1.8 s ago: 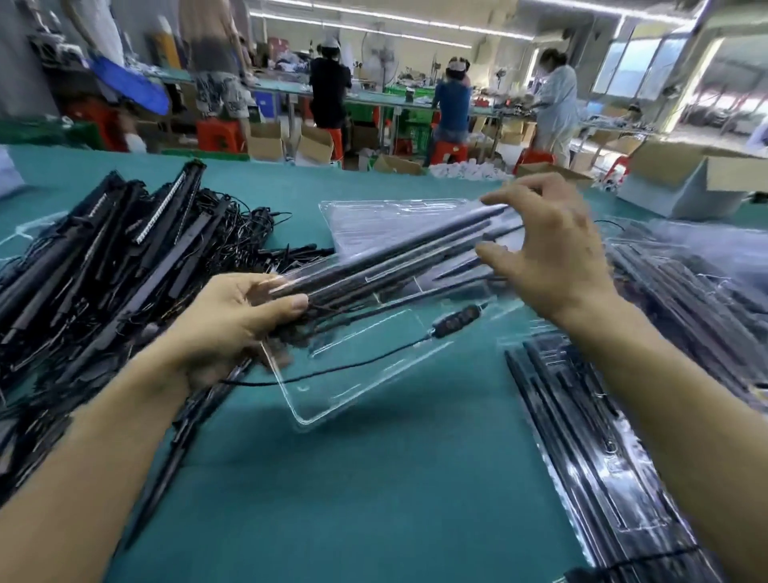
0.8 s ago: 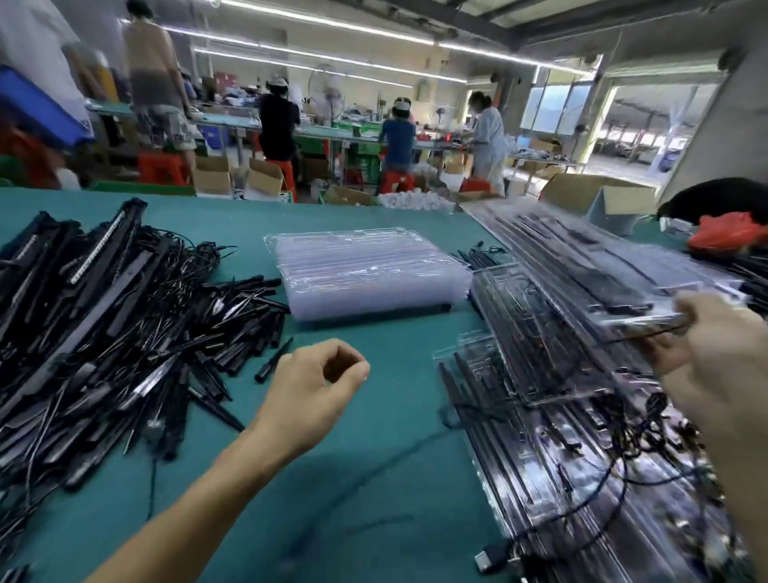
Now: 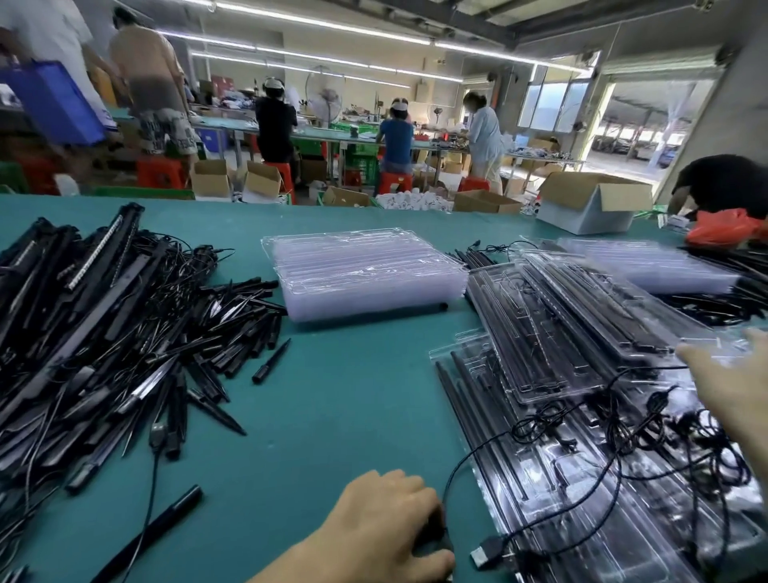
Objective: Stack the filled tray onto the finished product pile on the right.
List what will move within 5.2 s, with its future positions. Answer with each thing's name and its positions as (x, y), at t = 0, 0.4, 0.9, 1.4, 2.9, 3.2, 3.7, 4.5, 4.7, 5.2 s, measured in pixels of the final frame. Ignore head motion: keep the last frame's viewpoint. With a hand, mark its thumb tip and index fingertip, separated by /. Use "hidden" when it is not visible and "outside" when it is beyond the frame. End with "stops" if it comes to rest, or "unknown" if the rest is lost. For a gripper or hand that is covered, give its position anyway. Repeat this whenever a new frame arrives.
clear plastic clamshell tray: (364, 256) (364, 256) (358, 260) (335, 344) (301, 418) (299, 419) (303, 418) (304, 412) stops
left hand: (460, 540)/(438, 504) (440, 462)/(443, 441) (329, 379)/(324, 394) (151, 288)/(228, 314) (268, 414)/(270, 361) (268, 416)/(270, 364) (273, 411)/(273, 360) stops
right hand: (682, 343)/(739, 335) (442, 361)/(443, 363) (353, 282)/(348, 278) (291, 389)/(263, 399) (450, 319)/(466, 315) (454, 324)/(466, 315) (454, 328)/(458, 317) (456, 328)/(454, 315) (461, 333)/(456, 326) (455, 343)/(448, 339)

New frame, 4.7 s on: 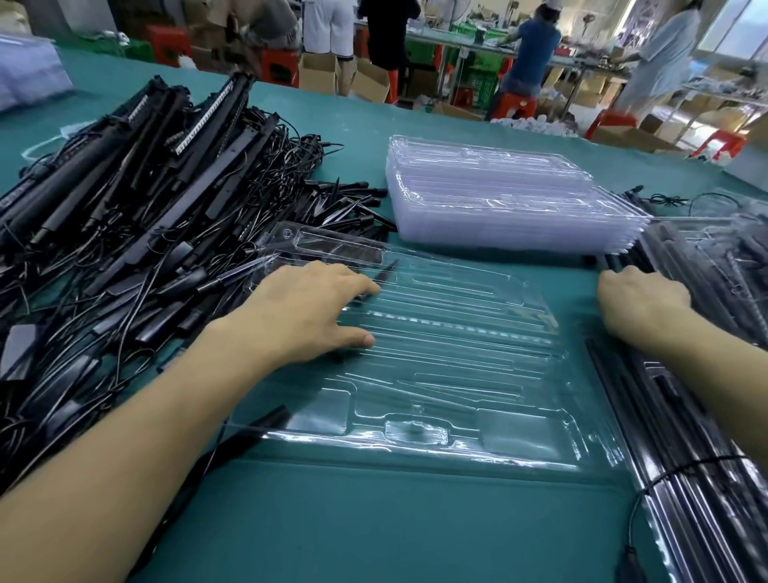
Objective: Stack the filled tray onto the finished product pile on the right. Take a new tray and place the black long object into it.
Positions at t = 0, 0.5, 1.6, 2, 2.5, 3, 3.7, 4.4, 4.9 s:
thin black rod: hidden (614, 279) (425, 221) (426, 320) (486, 337) (437, 337) (411, 351) (415, 343) (409, 338)
left hand: (380, 333)/(385, 278) (379, 336)/(384, 282) (403, 241)/(402, 267) (426, 332)/(431, 316) (318, 250)/(352, 265) (266, 241)/(304, 250) (277, 240)/(298, 233) (299, 259)/(299, 226) (331, 322)/(332, 244)
right hand: (631, 302)/(620, 290) (623, 314)/(613, 305) (493, 367)/(493, 334) (579, 326)/(573, 320) (649, 334)/(641, 332) (591, 336)/(585, 337) (523, 381)/(514, 366) (526, 368)/(516, 354) (505, 353)/(494, 342)

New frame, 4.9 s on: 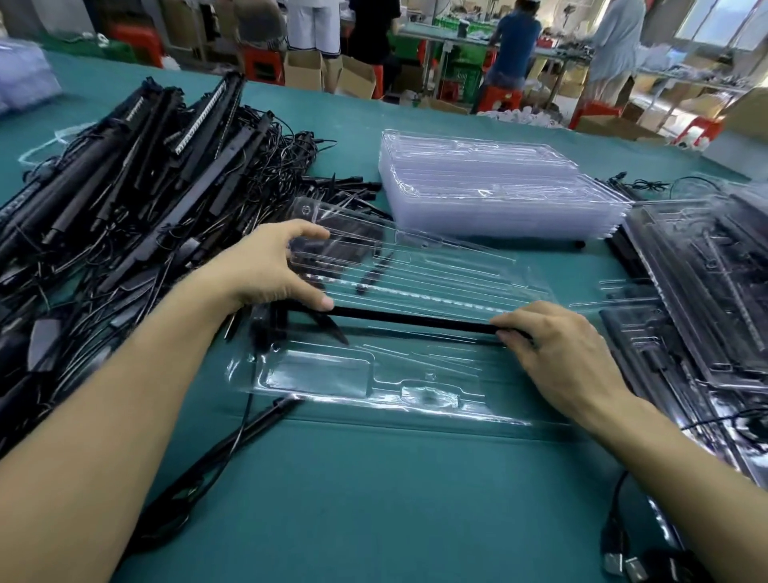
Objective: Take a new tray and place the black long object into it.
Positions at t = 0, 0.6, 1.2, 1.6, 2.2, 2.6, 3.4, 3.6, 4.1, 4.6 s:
clear plastic clamshell tray: (410, 322) (411, 324) (407, 324) (407, 319) (408, 308) (413, 300) (413, 297) (413, 293) (414, 288) (410, 272)
thin black rod: (410, 320) (407, 333) (401, 335) (401, 328) (416, 321) (443, 283) (436, 289) (431, 286) (433, 299) (438, 294)
left hand: (337, 307)/(334, 234) (329, 310)/(325, 245) (303, 286)/(310, 234) (305, 233)/(288, 204) (294, 221)/(308, 216) (289, 220)/(303, 209) (288, 209)/(307, 201) (286, 200)/(300, 187) (275, 202)/(286, 195) (267, 195)/(282, 197)
right hand: (501, 330)/(491, 321) (528, 357)/(503, 345) (517, 356)/(499, 344) (527, 359)/(504, 345) (532, 357)/(523, 343) (552, 334)/(545, 320) (547, 334)/(539, 322) (548, 330)/(540, 317) (551, 326)/(544, 315) (554, 326)/(547, 313)

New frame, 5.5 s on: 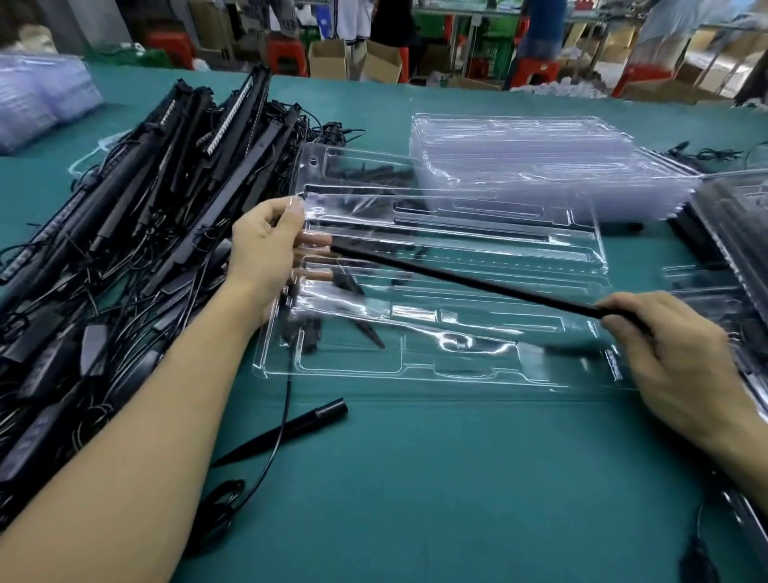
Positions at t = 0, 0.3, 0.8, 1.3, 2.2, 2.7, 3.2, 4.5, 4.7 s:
clear plastic clamshell tray: (446, 274) (452, 268) (454, 278) (454, 293) (449, 304) (409, 288) (430, 291) (432, 307) (435, 302)
thin black rod: (474, 282) (467, 304) (476, 272) (459, 292) (445, 297) (401, 276) (433, 291) (451, 308) (451, 308)
black pointed stake: (286, 432) (286, 432) (286, 432) (286, 432) (286, 432) (286, 432) (286, 432) (518, 356) (522, 356)
left hand: (297, 201)/(310, 203) (300, 187)/(312, 191) (304, 195)/(315, 200) (354, 261)/(332, 208) (349, 274)/(328, 213) (312, 226)/(299, 220) (314, 233)/(300, 226) (333, 269)/(309, 247) (339, 270)/(321, 250)
right hand: (611, 320)/(602, 305) (608, 319)/(597, 305) (618, 298)/(609, 285) (581, 310)/(570, 297) (513, 312)/(504, 285) (504, 269)/(507, 279) (333, 417)/(324, 331) (561, 371)/(532, 359) (556, 366)/(531, 356)

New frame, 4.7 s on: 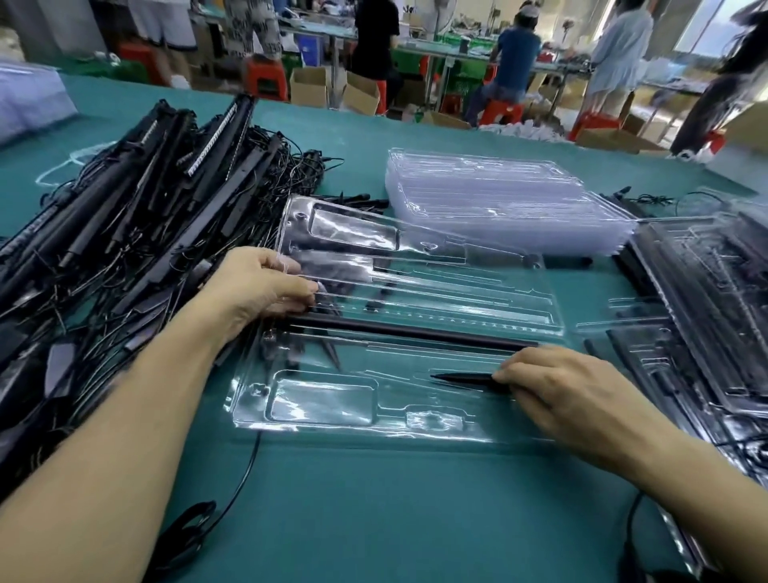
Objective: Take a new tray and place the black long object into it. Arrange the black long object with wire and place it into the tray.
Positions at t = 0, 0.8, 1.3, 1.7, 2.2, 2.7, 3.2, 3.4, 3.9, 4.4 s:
clear plastic clamshell tray: (406, 327) (431, 340) stops
black light bar with wire: (211, 212) (195, 221) (205, 230) (330, 204) (439, 252) (746, 140) (613, 263) (541, 286) (597, 191) (727, 219)
left hand: (316, 295)/(299, 275) (238, 256)/(233, 233) (221, 237)/(180, 237) (309, 201)/(296, 192) (418, 218)/(439, 228) (487, 376)/(464, 303) (382, 320)/(370, 352) (371, 257)/(345, 316) (386, 169)/(316, 210) (448, 329)/(408, 356)
right hand: (514, 389)/(492, 379) (485, 396)/(477, 376) (485, 393)/(473, 373) (478, 388)/(470, 364) unknown

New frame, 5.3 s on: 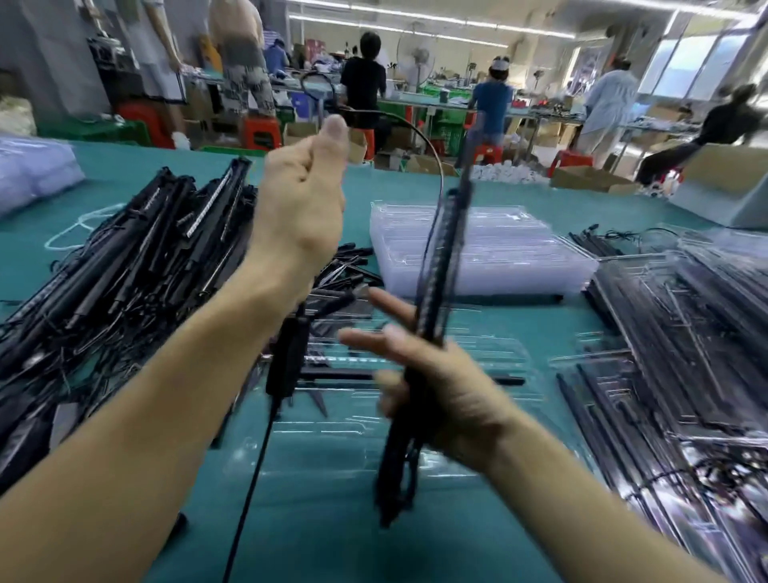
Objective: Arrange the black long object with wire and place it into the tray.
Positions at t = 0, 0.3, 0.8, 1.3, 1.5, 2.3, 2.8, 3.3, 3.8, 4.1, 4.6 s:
black light bar with wire: (432, 322) (375, 341) (565, 232) (601, 228) (638, 245) (542, 231) (635, 246) (440, 275) (554, 287) (570, 293) (555, 318)
black USB cable: hidden hidden (280, 408) (293, 294) (216, 266) (283, 376) (283, 376) (283, 376) (293, 394) (292, 397) (180, 282)
left hand: (334, 116)/(324, 184) (363, 144)/(347, 196) (397, 366)/(406, 344) (307, 291)/(272, 311) (218, 234)/(208, 252) (430, 302)/(432, 355) (351, 231)/(352, 254) (399, 192)/(385, 203) (328, 388)/(316, 371) (322, 385)/(304, 372) (190, 290)/(197, 276)
right hand: (365, 349)/(358, 304) (300, 357)/(300, 348) (496, 197)/(493, 205) (535, 202)/(538, 206) (617, 195)/(595, 205) (501, 195)/(487, 209) (610, 190)/(600, 196) (361, 316)/(369, 265) (528, 240)/(520, 258) (537, 238)/(539, 259) (515, 247)/(494, 260)

